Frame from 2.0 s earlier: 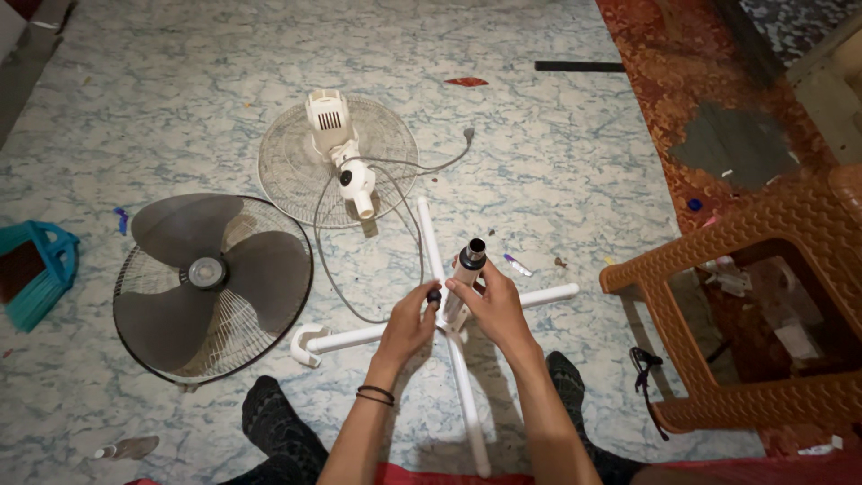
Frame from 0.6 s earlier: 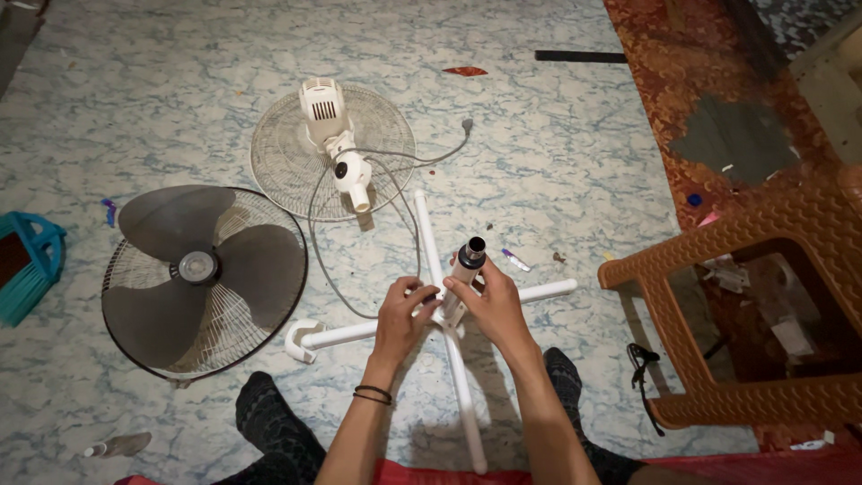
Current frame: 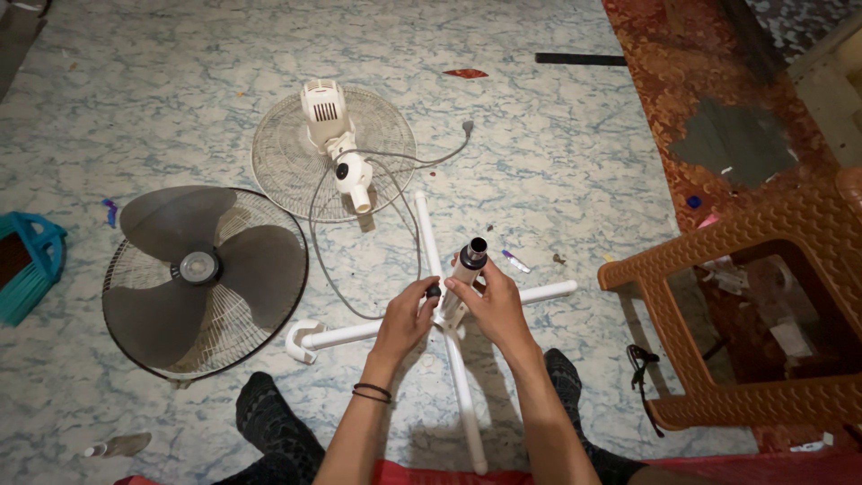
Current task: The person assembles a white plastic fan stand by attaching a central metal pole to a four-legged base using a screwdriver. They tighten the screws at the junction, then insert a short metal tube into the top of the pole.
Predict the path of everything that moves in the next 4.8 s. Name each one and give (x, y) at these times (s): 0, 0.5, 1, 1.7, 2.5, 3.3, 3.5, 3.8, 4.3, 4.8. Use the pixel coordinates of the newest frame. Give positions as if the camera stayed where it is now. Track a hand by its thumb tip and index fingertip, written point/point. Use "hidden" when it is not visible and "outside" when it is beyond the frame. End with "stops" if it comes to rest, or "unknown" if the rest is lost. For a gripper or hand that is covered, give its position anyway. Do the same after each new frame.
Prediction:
white fan stand with pole and four legs: (451, 313) (450, 312) (450, 312) (448, 314) (449, 314) (446, 314) (448, 316) (448, 316) (446, 319) (466, 332)
black-handled screwdriver: (432, 291) (433, 293) (429, 297) (428, 302) (427, 296) (420, 300) (424, 302) (429, 299) (420, 300) (401, 284)
left hand: (436, 299)/(436, 278) (438, 304)/(436, 278) (434, 306)/(433, 289) (437, 304)/(436, 292) (429, 300)/(432, 283) (420, 296)/(422, 279) (423, 300)/(429, 287) (431, 302)/(437, 290) (416, 298)/(420, 283) (389, 271)/(390, 255)
right hand: (449, 282)/(457, 264) (448, 282)/(458, 262) (449, 283)/(457, 264) (447, 282)/(455, 264) (447, 283)/(455, 263) (448, 284)/(456, 264) (447, 283)/(456, 261) (447, 284)/(456, 261) (448, 284)/(456, 263) (476, 272)/(499, 232)

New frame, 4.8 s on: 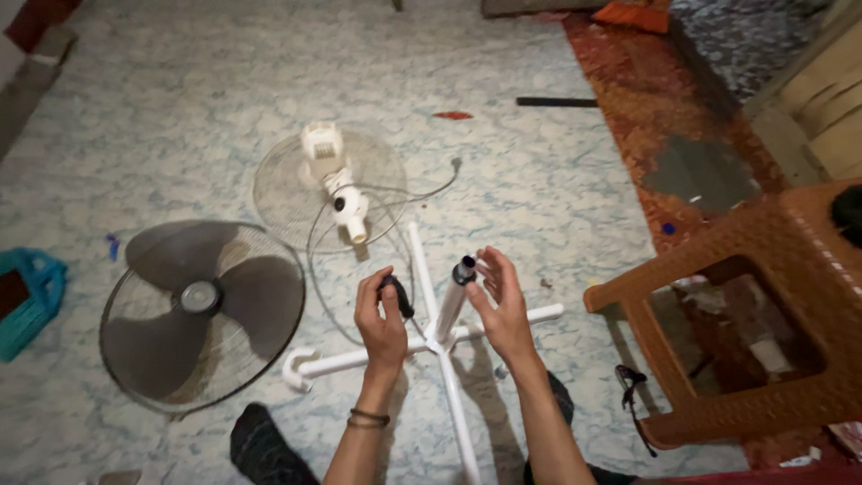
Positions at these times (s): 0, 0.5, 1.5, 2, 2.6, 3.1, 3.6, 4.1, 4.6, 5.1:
black-handled screwdriver: (399, 296) (489, 289) (846, 190) outside outside outside outside outside outside (764, 174)
small silver screw: hidden hidden hidden hidden hidden (826, 192) (724, 174) (668, 162) (664, 167) (629, 155)
left hand: (388, 283)/(389, 270) (496, 290)/(490, 265) (624, 347)/(617, 315) (853, 266)/(845, 244) outside/(861, 229) (805, 194)/(813, 184) (702, 181)/(714, 164) (650, 172)/(660, 152) (650, 174)/(659, 152) (633, 208)/(609, 148)
right hand: (467, 283)/(487, 247) (503, 308)/(485, 299) (825, 219)/(853, 226) outside outside outside outside outside outside (808, 150)/(762, 170)

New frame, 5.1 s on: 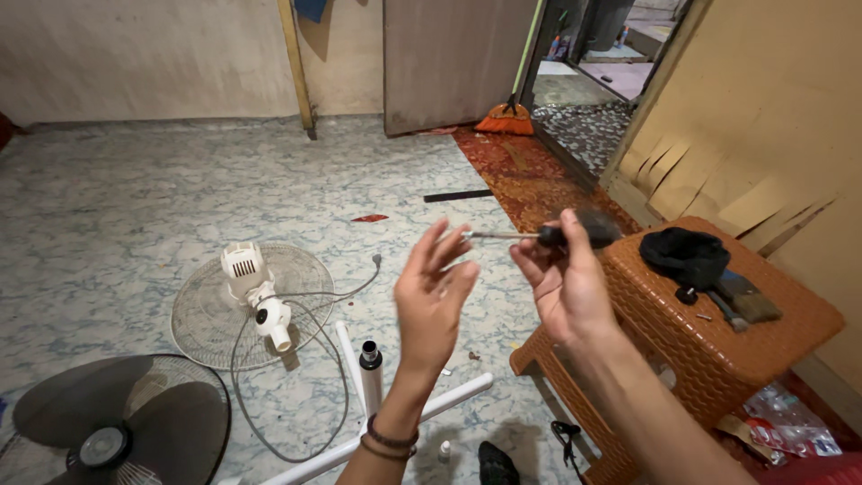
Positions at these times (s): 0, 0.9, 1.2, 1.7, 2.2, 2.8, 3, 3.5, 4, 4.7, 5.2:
white fan stand with pole and four legs: (373, 410) (376, 419) (363, 397) (343, 381) (322, 369) (319, 352) (316, 353) (332, 348) (344, 344) (341, 341) (341, 328)
black-handled screwdriver: (555, 234) (565, 236) (567, 236) (532, 241) (469, 255) (444, 288) (426, 306) (408, 317) (415, 352) (412, 356) (416, 337)
small silver screw: (467, 234) (494, 228) (495, 230) (461, 228) (414, 232) (426, 218) (419, 230) (403, 238) hidden hidden (404, 270)
left hand: (469, 274)/(446, 233) (382, 356)/(368, 357) (377, 341)/(365, 346) (344, 345)/(334, 337) (326, 352)/(319, 336) (337, 372)/(336, 360) (335, 373)/(332, 363) (330, 356)/(331, 349) (334, 353)/(326, 356) (333, 354)/(324, 345) (326, 344)/(300, 277)
right hand: (573, 215)/(553, 232) (586, 215)/(570, 239) (591, 216)/(570, 239) (550, 229)/(529, 237) (469, 251)/(462, 233) (420, 313)/(423, 287) (404, 348)/(407, 308) (389, 366)/(392, 309) (409, 357)/(410, 329) (393, 362)/(401, 336) (394, 350)/(403, 322)

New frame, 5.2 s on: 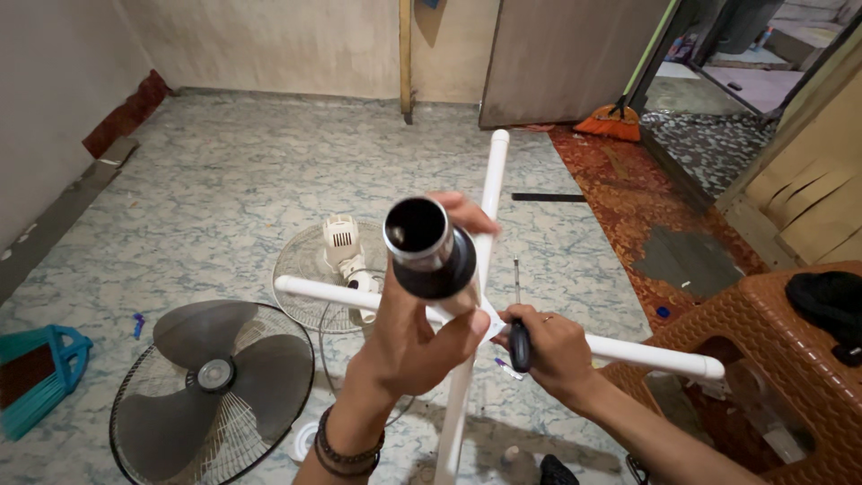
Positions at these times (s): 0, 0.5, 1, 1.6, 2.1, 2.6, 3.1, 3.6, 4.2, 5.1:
white fan stand with pole and four legs: (462, 307) (463, 318) (444, 346) (448, 340) (452, 342) (447, 343) (447, 343) (437, 341) (419, 329) (432, 330)
black-handled screwdriver: (519, 331) (513, 331) (503, 343) (498, 340) (498, 328) (496, 330) (498, 336) (489, 336) (560, 324) hidden
small silver screw: (516, 263) (515, 269) (500, 273) (493, 269) (487, 270) (484, 273) (483, 270) (471, 267) hidden hidden
left hand: (476, 318)/(470, 250) (463, 338)/(464, 334) (460, 345)/(464, 348) (445, 345)/(461, 334) (450, 342)/(461, 334) (450, 350)/(455, 335) (454, 350)/(462, 340) (440, 346)/(447, 329) (425, 334)/(436, 335) (440, 343)/(439, 340)
right hand: (494, 339)/(507, 314) (495, 338)/(505, 317) (477, 353)/(492, 327) (486, 349)/(487, 330) (479, 342)/(488, 327) (476, 348)/(485, 328) (474, 347)/(483, 327) (473, 351)/(471, 325) (524, 330)/(513, 310) (496, 357)/(498, 340)

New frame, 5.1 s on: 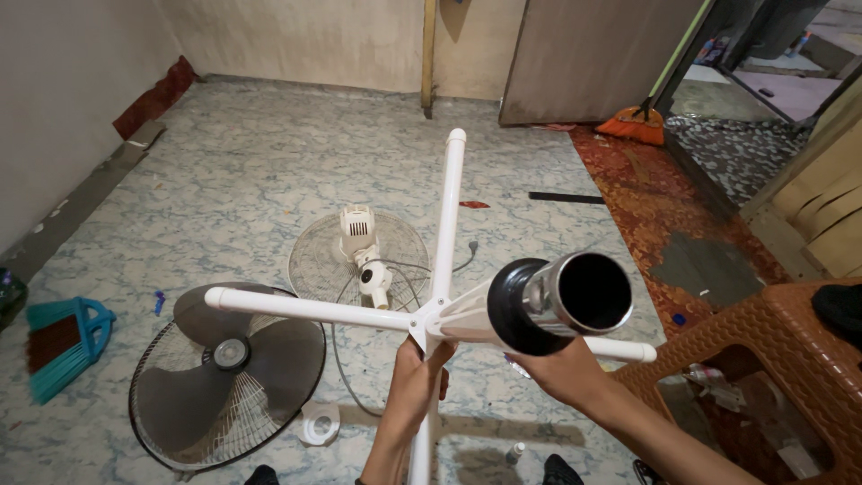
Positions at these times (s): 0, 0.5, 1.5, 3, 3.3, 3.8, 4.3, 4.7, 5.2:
white fan stand with pole and four legs: (444, 323) (446, 324) (449, 323) (442, 342) (439, 352) (433, 349) (433, 338) (437, 338) (441, 345)
black-handled screwdriver: hidden hidden (512, 336) (490, 329) (489, 337) (489, 339) (489, 337) (496, 336) (495, 344)
left hand: (452, 336)/(451, 334) (456, 337)/(453, 340) (457, 339)/(454, 333) (452, 363)/(452, 371) (454, 372)/(453, 374) (444, 365)/(445, 373) (445, 358)/(437, 347) (446, 363)/(442, 356) (450, 369)/(444, 370)
right hand: (507, 353)/(510, 337) (498, 350)/(500, 336) (494, 336)/(494, 291) (498, 338)/(494, 303) (499, 345)/(490, 309) (499, 353)/(499, 321) (491, 344)/(501, 330) (498, 337)/(503, 305) (500, 348)/(516, 329)

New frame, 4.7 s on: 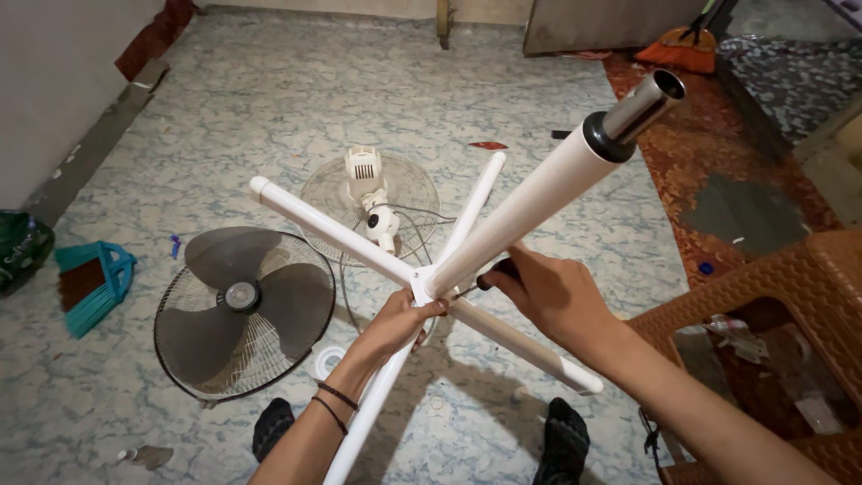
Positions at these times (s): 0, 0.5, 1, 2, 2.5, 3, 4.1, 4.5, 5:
white fan stand with pole and four legs: (436, 280) (441, 288) (441, 288) (443, 289) (445, 292) stops
left hand: (444, 306)/(442, 299) (448, 312)/(444, 312) (449, 312)/(446, 307) (447, 314)/(444, 315) (449, 316)/(446, 314) (451, 317)/(446, 316) (451, 317)/(446, 317) (453, 318)/(448, 317) (452, 324)/(448, 323)
right hand: (491, 280)/(498, 246) (495, 291)/(515, 272) (491, 283)/(505, 273) (492, 291)/(521, 275) (497, 288)/(537, 291) (495, 297)/(513, 271) (499, 290)/(514, 275) (495, 299)/(519, 277) (496, 294)/(508, 269)

